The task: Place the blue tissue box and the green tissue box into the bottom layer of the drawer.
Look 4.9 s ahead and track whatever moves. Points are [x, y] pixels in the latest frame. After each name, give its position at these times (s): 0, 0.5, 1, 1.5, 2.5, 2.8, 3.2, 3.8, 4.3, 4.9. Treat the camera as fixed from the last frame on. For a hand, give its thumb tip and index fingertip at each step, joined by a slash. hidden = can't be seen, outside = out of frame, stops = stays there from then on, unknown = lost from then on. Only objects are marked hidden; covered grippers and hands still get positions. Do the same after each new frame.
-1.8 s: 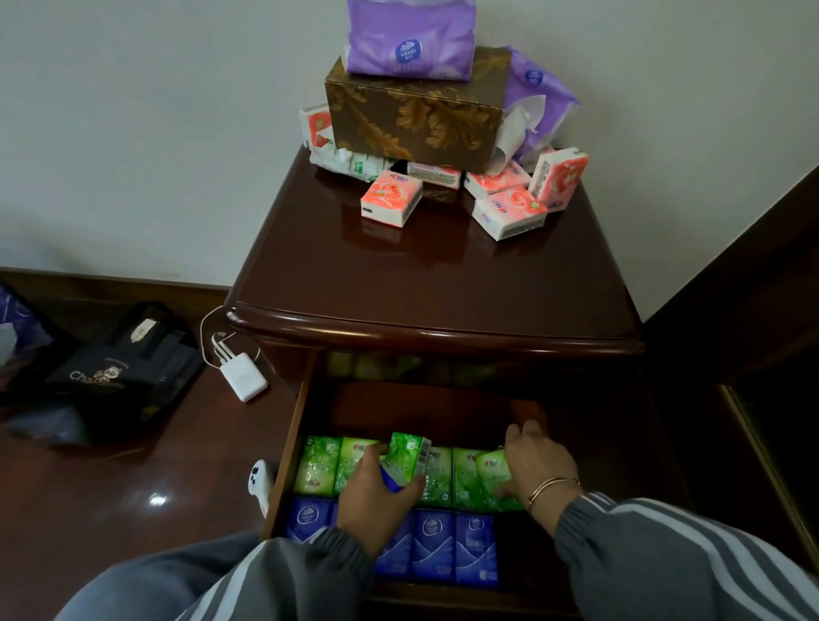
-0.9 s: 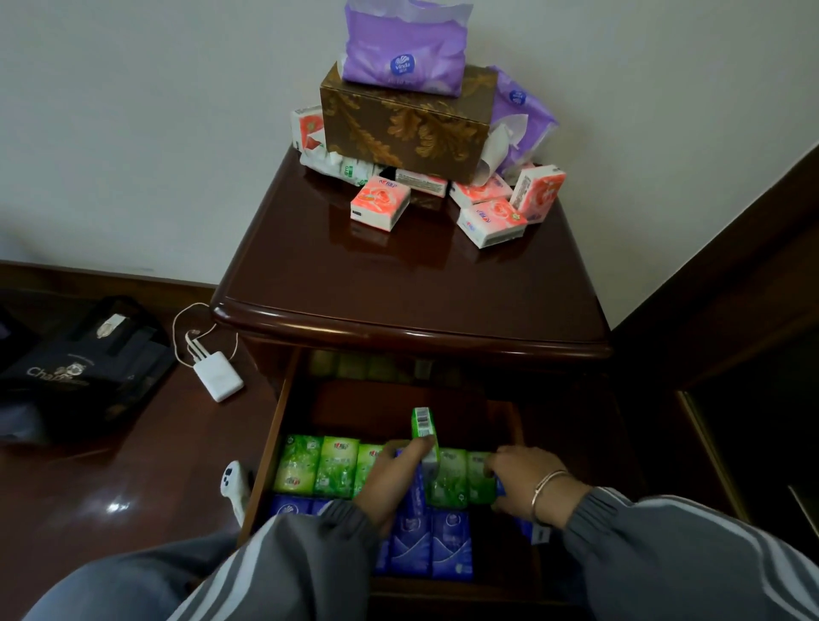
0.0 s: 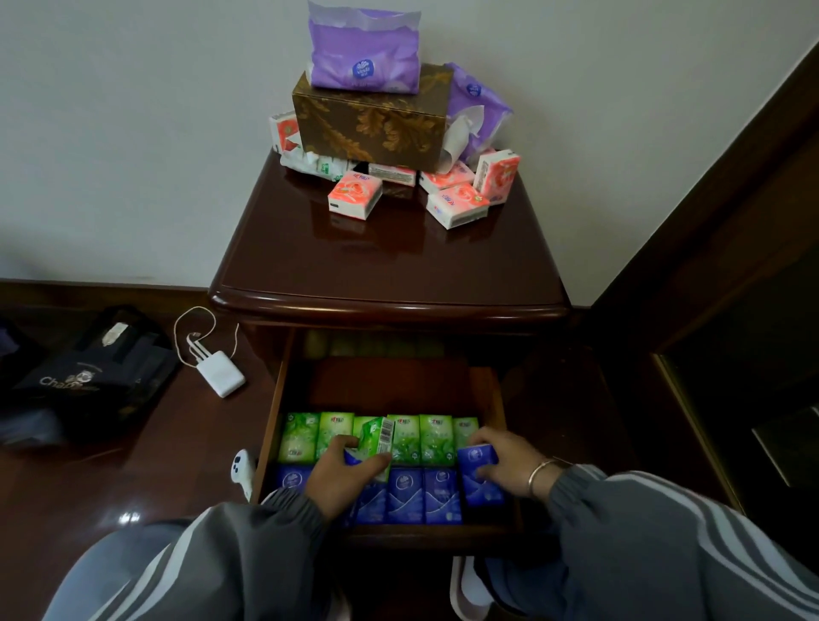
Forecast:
green pocket tissue pack: [377, 443] [369, 445] [372, 441] [497, 414] [469, 431] [469, 443] [471, 432] stops
blue pocket tissue pack: [480, 475] [477, 497] [476, 494] [475, 493] [475, 493] [475, 493] [475, 493] hidden hidden hidden
blue pocket tissue pack: [354, 462] [348, 470] [353, 466] [404, 434] [358, 454] [360, 456] [414, 472] [478, 485] [482, 492] [481, 496]
left hand: [387, 449]/[357, 436] [380, 454]/[354, 450] [384, 452]/[356, 440] [441, 432]/[410, 413] [375, 447]/[353, 437] [379, 449]/[360, 436] [406, 465]/[409, 442] [464, 475]/[457, 453] [470, 481]/[461, 469] [361, 326]/[377, 316]
right hand: [477, 470]/[467, 444] [470, 494]/[473, 461] [466, 476]/[464, 467] [505, 411]/[502, 378] [458, 438]/[478, 419] [466, 420]/[451, 409] [488, 407]/[474, 381] [499, 440]/[495, 443] [498, 444]/[494, 432] [488, 279]/[489, 253]

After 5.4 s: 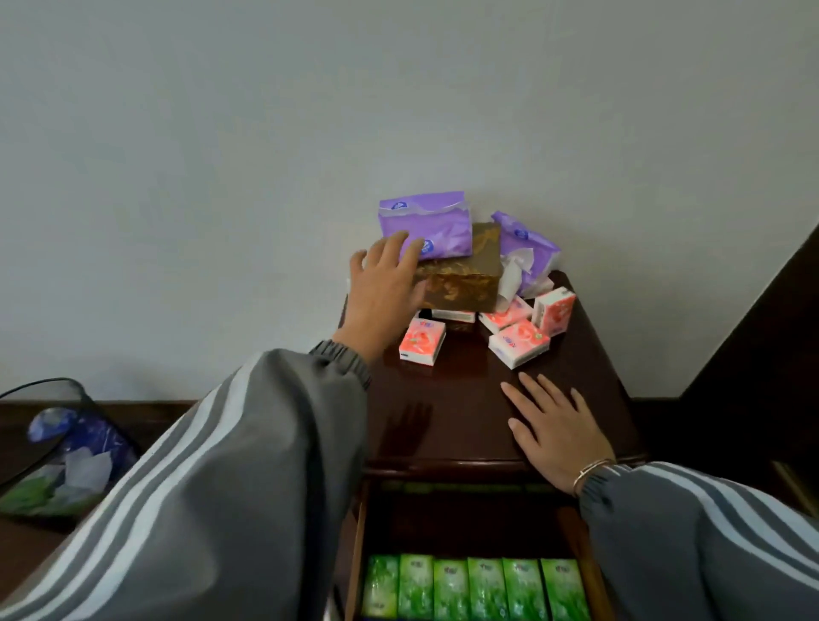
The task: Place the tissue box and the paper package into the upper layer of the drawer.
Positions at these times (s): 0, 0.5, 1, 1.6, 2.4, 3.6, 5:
purple soft tissue package: [426, 225] [418, 219] [316, 342] [345, 415] [262, 548] [321, 588] [330, 579]
brown and gold tissue box: [454, 271] [454, 271] [454, 271] [430, 265] outside [470, 584] [448, 546]
left hand: [418, 283]/[416, 243] [402, 256]/[411, 245] [294, 376]/[311, 338] [351, 462]/[364, 431] [269, 613]/[272, 570] outside/[323, 613] [319, 612]/[324, 605]
right hand: [512, 421]/[504, 383] [516, 422]/[508, 387] [479, 351]/[476, 328] [448, 288]/[439, 253] outside/[494, 613] outside [490, 531]/[503, 558]

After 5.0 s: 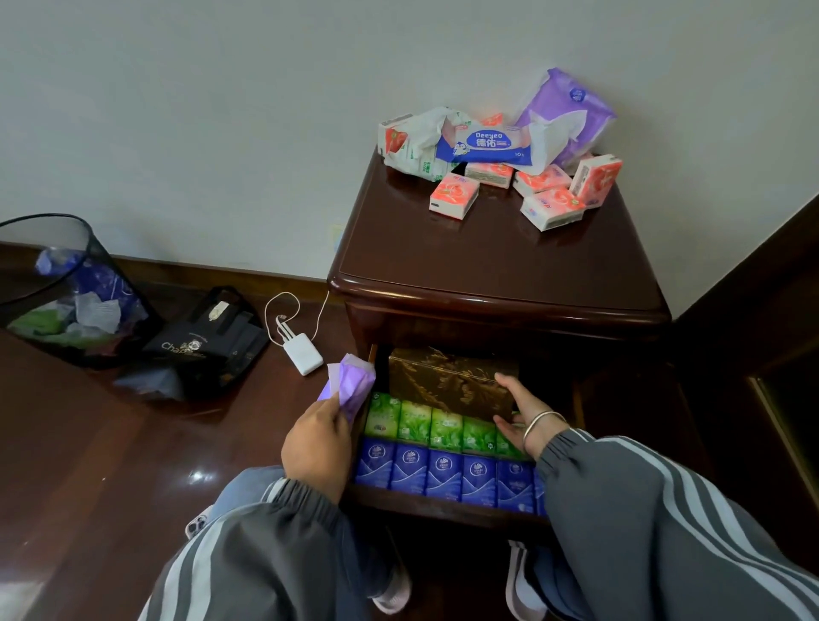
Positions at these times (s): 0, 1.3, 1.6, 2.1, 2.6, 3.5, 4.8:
purple soft tissue package: [347, 387] [347, 384] [365, 377] [530, 455] [553, 421] [530, 389] hidden
brown and gold tissue box: [452, 383] [433, 374] [441, 374] [442, 378] [442, 378] [442, 378] hidden
wooden nightstand drawer: [493, 333] [493, 333] [493, 333] [493, 333] [493, 333] [493, 333] [483, 383]
left hand: [335, 410]/[339, 408] [338, 407]/[338, 417] [359, 413]/[364, 401] [510, 487]/[527, 482] [385, 448]/[363, 407] [364, 431]/[348, 425] [404, 458]/[391, 417]
right hand: [492, 374]/[500, 398] [475, 387]/[485, 380] [470, 379]/[471, 375] [575, 443]/[570, 456] [570, 447]/[573, 448] [559, 410]/[560, 397] [561, 496]/[566, 440]

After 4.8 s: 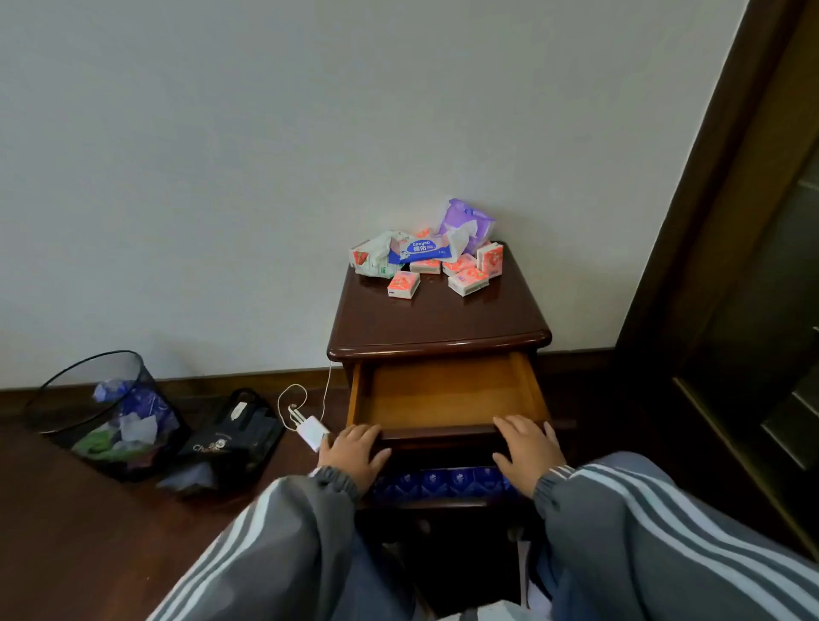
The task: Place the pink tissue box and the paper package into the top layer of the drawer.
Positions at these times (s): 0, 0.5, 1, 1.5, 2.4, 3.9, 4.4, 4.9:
pink pocket tissue pack: [403, 284] [403, 284] [403, 284] [406, 280] hidden [396, 322] hidden hidden
pink pocket tissue pack: [468, 280] [468, 280] [468, 280] [468, 280] [435, 261] [408, 282] [394, 309] [391, 306]
left hand: [388, 443]/[379, 425] [380, 451]/[374, 468] [365, 350]/[362, 348] [420, 277]/[393, 268] [434, 274]/[426, 254] [423, 286]/[395, 279] [410, 315]/[380, 304] [404, 317]/[378, 303]
right hand: [493, 449]/[494, 416] [497, 457]/[501, 467] [506, 320]/[513, 304] [479, 311]/[495, 294] [485, 314]/[497, 296] [488, 315]/[498, 297] [489, 315]/[497, 297] [476, 272]/[488, 252]

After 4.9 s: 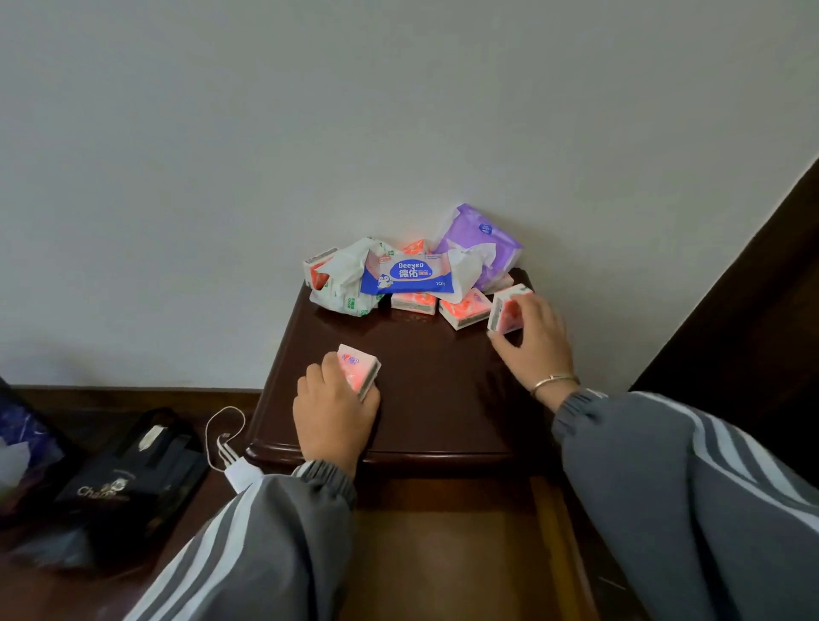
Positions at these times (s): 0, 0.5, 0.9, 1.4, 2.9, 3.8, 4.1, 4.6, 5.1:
pink pocket tissue pack: hidden hidden hidden hidden hidden [356, 582] outside outside hidden
pink pocket tissue pack: [356, 371] [353, 372] [353, 372] [352, 372] [353, 369] [344, 591] outside outside outside
pink pocket tissue pack: [509, 310] [494, 291] [495, 366] [510, 355] [454, 363] [426, 603] outside outside outside
pink pocket tissue pack: [465, 307] [460, 315] [462, 377] [463, 378] [445, 385] [414, 615] outside outside hidden
left hand: [374, 393]/[336, 367] [371, 388]/[330, 362] [371, 388]/[330, 361] [371, 394]/[332, 365] [370, 388]/[332, 360] [375, 612]/[320, 566] [353, 582]/[329, 543] [331, 616]/[335, 578] [269, 618]/[271, 585]
right hand: [492, 334]/[513, 303] [444, 321]/[480, 291] [474, 397]/[467, 345] [528, 352]/[524, 334] [426, 366]/[472, 346] outside/[434, 564] [410, 590]/[460, 525] outside/[405, 608] outside

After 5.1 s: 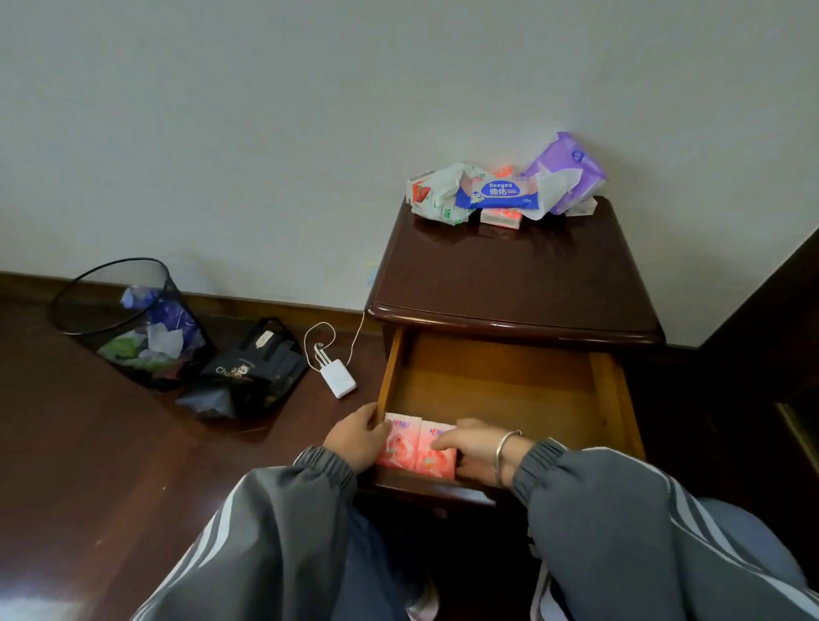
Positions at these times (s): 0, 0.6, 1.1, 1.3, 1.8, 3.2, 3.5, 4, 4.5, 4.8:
pink pocket tissue pack: [418, 190] [418, 190] [418, 190] [418, 190] [425, 191] [386, 258] [392, 256] [392, 256] [397, 255] [399, 256]
blue and pink wipes packet: [498, 191] [498, 191] [498, 191] [498, 191] [498, 191] [498, 191] [492, 201] [499, 167] [531, 276] [531, 276]
white and green tissue package: [444, 195] [444, 195] [444, 195] [444, 195] [461, 202] [457, 226] stops
left hand: [387, 418]/[384, 405] [378, 367]/[373, 351] [457, 266]/[453, 232] [501, 234]/[496, 201] [472, 212]/[452, 196] [403, 262]/[373, 254] [407, 263]/[377, 253] [408, 261]/[377, 251] [412, 264]/[383, 250] [412, 260]/[385, 248]
right hand: [431, 450]/[435, 440] [509, 361]/[517, 343] [554, 277]/[577, 257] [556, 277]/[576, 258] [557, 279]/[578, 258] [569, 265]/[578, 262] [496, 231]/[499, 196] [522, 178]/[503, 155] [526, 221]/[506, 206] [508, 230]/[498, 210]

